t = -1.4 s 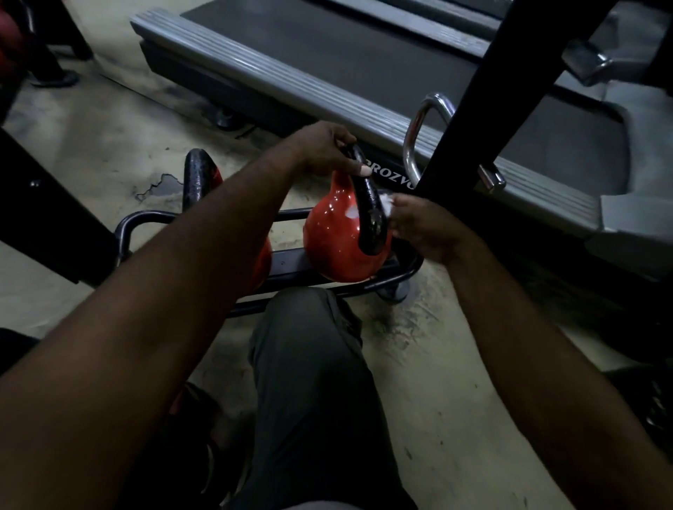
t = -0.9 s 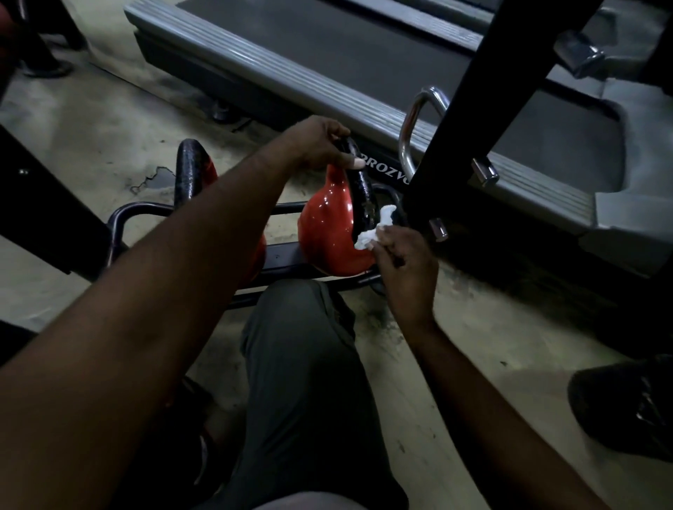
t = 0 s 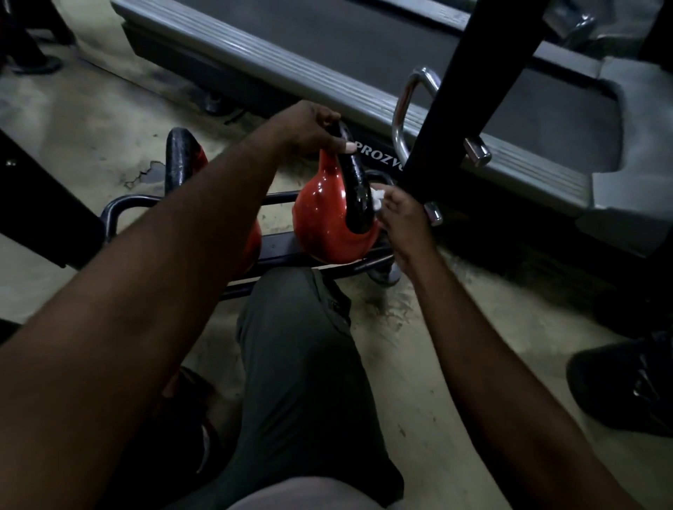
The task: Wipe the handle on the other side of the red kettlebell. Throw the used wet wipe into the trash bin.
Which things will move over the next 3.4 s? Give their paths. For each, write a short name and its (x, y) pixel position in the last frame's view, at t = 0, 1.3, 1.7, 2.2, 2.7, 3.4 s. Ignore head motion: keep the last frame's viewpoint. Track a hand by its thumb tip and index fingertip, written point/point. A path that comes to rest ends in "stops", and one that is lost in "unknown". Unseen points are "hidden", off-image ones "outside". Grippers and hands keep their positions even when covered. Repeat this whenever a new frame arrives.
white wet wipe: (376, 198) (370, 223) (379, 190) outside hidden hidden
left hand: (355, 150)/(341, 122) (360, 152)/(350, 128) (360, 131)/(363, 117) (297, 4)/(330, 44) unknown
right hand: (367, 205)/(363, 189) (370, 231)/(378, 216) (380, 186)/(382, 181) outside unknown

